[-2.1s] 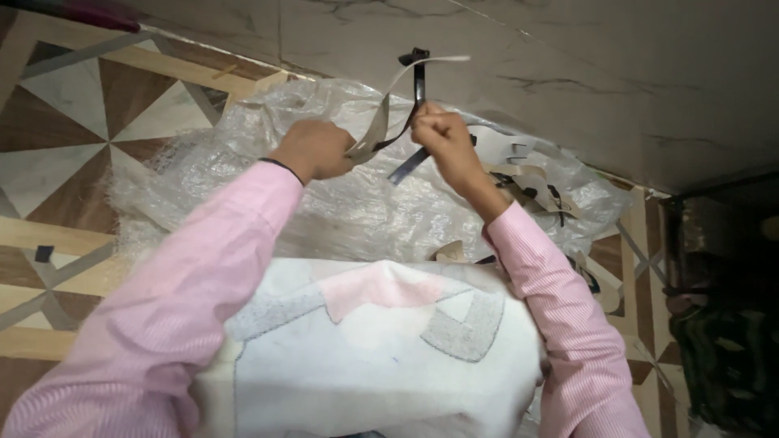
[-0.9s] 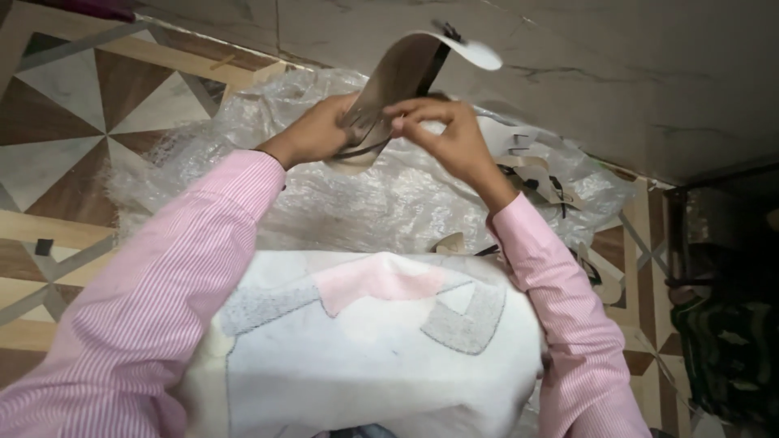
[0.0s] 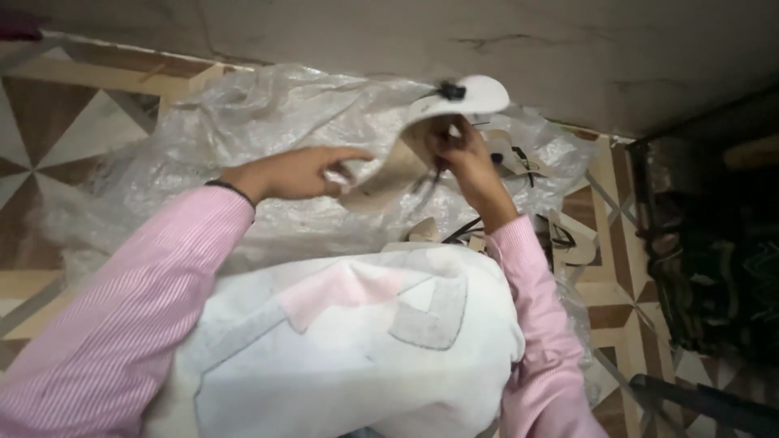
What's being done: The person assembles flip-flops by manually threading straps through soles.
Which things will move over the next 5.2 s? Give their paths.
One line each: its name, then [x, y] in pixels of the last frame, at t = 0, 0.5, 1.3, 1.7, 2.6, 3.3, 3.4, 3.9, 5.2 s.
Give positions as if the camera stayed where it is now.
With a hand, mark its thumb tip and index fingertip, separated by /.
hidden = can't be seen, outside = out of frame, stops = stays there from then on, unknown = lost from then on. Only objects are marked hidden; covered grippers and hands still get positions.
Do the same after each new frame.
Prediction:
beige flip-flop sole with black strap: [414, 146] [470, 231] [435, 227] stops
beige flip-flop sole with black strap: [499, 148] [499, 148] [499, 148] [479, 130] [242, 69] [219, 93] [216, 97] [209, 106] [269, 92]
left hand: [342, 192]/[372, 158] [305, 185]/[308, 165] [297, 181]/[297, 165] [302, 180]/[300, 166] [305, 124]/[305, 79] [306, 164]/[304, 149] [306, 163]/[308, 141] [305, 159]/[298, 152] [294, 140]/[297, 108]
right hand: [435, 146]/[443, 112] [468, 254]/[476, 232] [432, 171]/[433, 157] [448, 159]/[451, 147] [314, 94]/[309, 57] [311, 147]/[318, 129] [313, 153]/[325, 136] [304, 155]/[318, 144] [348, 75]/[377, 58]

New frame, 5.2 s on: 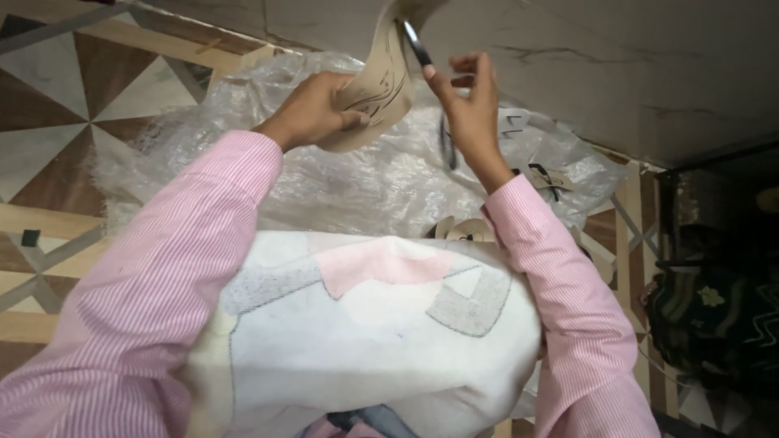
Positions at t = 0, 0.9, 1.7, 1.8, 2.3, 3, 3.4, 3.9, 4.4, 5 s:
beige flip-flop sole with black strap: [383, 75] [489, 237] [503, 112] [503, 112] [503, 112] hidden hidden hidden hidden hidden
beige flip-flop sole with black strap: [544, 181] [544, 181] [541, 178] [543, 179] [393, 128] [370, 137] [372, 135] [365, 109] [390, 73] [380, 92]
beige flip-flop sole with white underside and black strap: [509, 125] [509, 125] [509, 125] [509, 125] [509, 125] [482, 112] [470, 127] [424, 170] [416, 184] [416, 184]
left hand: [366, 128]/[373, 98] [342, 187]/[341, 161] [342, 179]/[341, 161] [343, 178]/[342, 160] [372, 159]/[375, 79] [359, 144]/[357, 145] [355, 140]/[355, 144] [359, 113]/[357, 96] [357, 45]/[336, 33] [370, 108]/[370, 106]
right hand: [429, 72]/[457, 59] [484, 250]/[485, 242] [504, 176]/[507, 171] [508, 179]/[511, 176] [432, 155]/[419, 145] [463, 128]/[459, 124] [475, 142]/[475, 139] [405, 181]/[407, 147] [429, 79]/[437, 67] [422, 63]/[450, 35]

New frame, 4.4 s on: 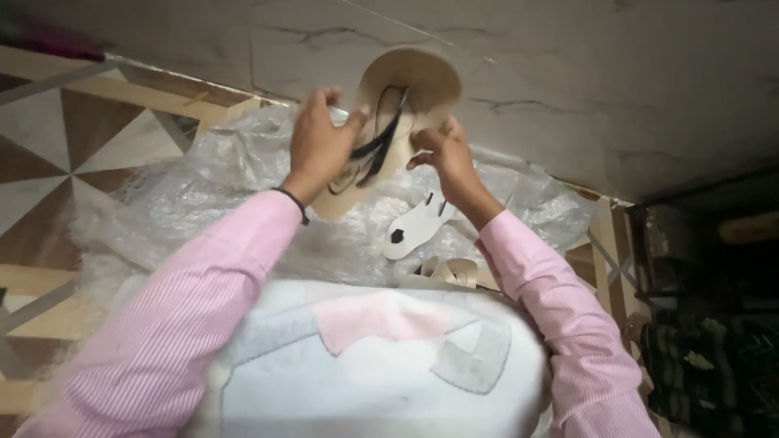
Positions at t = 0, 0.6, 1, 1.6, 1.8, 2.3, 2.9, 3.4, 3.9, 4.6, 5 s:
beige flip-flop sole with black strap: [387, 131] [385, 151] [381, 136] [376, 166] [372, 158] [375, 161] [372, 144] [460, 231] [457, 272] stops
beige flip-flop sole with white underside and black strap: [416, 226] [416, 226] [416, 226] [416, 226] [416, 226] [416, 226] [416, 226] [416, 226] [416, 226] [427, 222] [384, 140]
left hand: [360, 111]/[340, 100] [372, 164]/[371, 161] [361, 154]/[357, 148] [364, 162]/[355, 165] [357, 154]/[354, 153] [374, 187]/[371, 171] [348, 164]/[356, 152] [373, 202]/[370, 184] [367, 205]/[366, 189] [353, 209]/[355, 177] [370, 182]/[362, 149]
right hand: [422, 135]/[427, 124] [418, 125]/[441, 100] [372, 172]/[383, 162] [394, 162]/[402, 172] [400, 160]/[413, 164] [416, 135]/[414, 146] [396, 146]/[416, 151] [474, 216]/[475, 214] [443, 261]/[434, 240] [447, 201]/[441, 195] [428, 107]/[426, 118]

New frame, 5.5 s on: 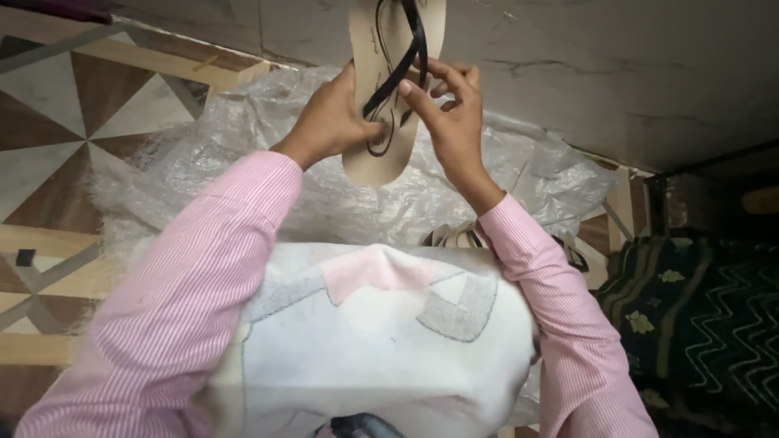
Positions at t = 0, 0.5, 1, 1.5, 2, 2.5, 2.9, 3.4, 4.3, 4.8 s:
beige flip-flop sole with white underside and black strap: [392, 79] [387, 84] [380, 78] [371, 74] [396, 106] [488, 253] [461, 248] stops
beige flip-flop sole with black strap: [577, 258] [577, 258] [577, 258] [577, 258] [577, 258] [577, 258] [577, 258] [594, 252] [581, 248] [746, 152]
beige flip-flop sole with black strap: hidden hidden hidden hidden hidden [571, 289] [571, 289] [571, 275] [556, 263] [641, 213]
left hand: [386, 129]/[377, 66] [365, 138]/[367, 98] [341, 112]/[341, 93] [339, 116]/[344, 92] [399, 148]/[389, 138] [361, 177]/[353, 151] [344, 183]/[333, 162] [330, 183]/[316, 162] [318, 176]/[307, 156] [348, 163]/[341, 144]
right hand: [403, 87]/[415, 63] [394, 101]/[391, 92] [412, 85]/[413, 102] [416, 87]/[414, 107] [435, 102]/[440, 76] [510, 270]/[512, 263] [572, 292]/[574, 295] [555, 264]/[580, 261] [558, 260]/[563, 260] [699, 192]/[706, 188]

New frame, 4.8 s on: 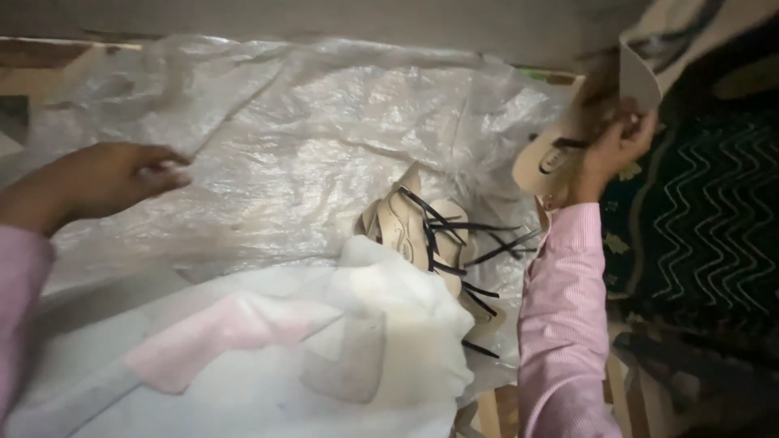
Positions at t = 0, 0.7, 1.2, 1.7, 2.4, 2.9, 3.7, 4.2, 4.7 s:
beige flip-flop sole with black strap: [667, 46] [86, 69] [117, 78] [179, 66] [136, 87] [164, 99] [339, 222] stops
beige flip-flop sole with black strap: [560, 152] [156, 172] [153, 194] [161, 180] [132, 214] [180, 178] [353, 164] [34, 135] outside
left hand: [181, 188]/[177, 162] [90, 106]/[48, 68] [106, 116]/[85, 67] [129, 176]/[139, 130] [121, 166]/[108, 136] [107, 163]/[109, 138] [189, 204]/[189, 180] [119, 153]/[124, 141] [37, 121]/[48, 98]
right hand: [626, 107]/[634, 101] [185, 143]/[178, 119] [166, 130]/[164, 128] [191, 134]/[189, 144] [130, 156]/[147, 160] [178, 111]/[184, 87] [349, 117]/[348, 107] [102, 154]/[101, 135] [75, 113]/[76, 106]

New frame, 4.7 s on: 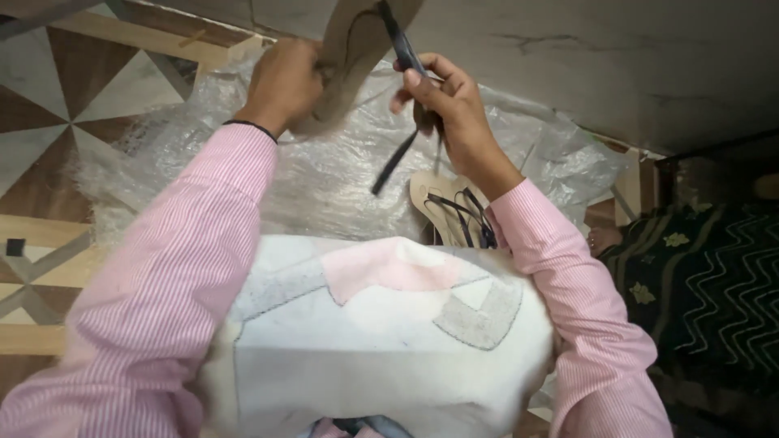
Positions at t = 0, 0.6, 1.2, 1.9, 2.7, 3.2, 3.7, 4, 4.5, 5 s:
beige flip-flop sole with black strap: [359, 51] [419, 86] [518, 182] [527, 238] [527, 238] hidden hidden hidden hidden hidden
beige flip-flop sole with white underside and black strap: hidden hidden hidden hidden hidden [517, 197] [429, 5] [365, 72] [365, 102] [375, 110]
left hand: [318, 71]/[327, 58] [373, 85]/[396, 52] [400, 186]/[391, 189] [326, 188]/[320, 182] [324, 171]/[315, 157] [325, 168]/[320, 152] [433, 140]/[388, 40] [353, 63]/[359, 50] [348, 53]/[368, 81] [361, 79]/[373, 90]
right hand: [417, 73]/[401, 68] [425, 88]/[428, 71] [519, 157]/[529, 144] [438, 254]/[439, 244] [467, 239]/[469, 232] [546, 170]/[551, 149] [460, 12]/outside [404, 41]/outside [387, 119]/[392, 87] [384, 144]/[376, 98]

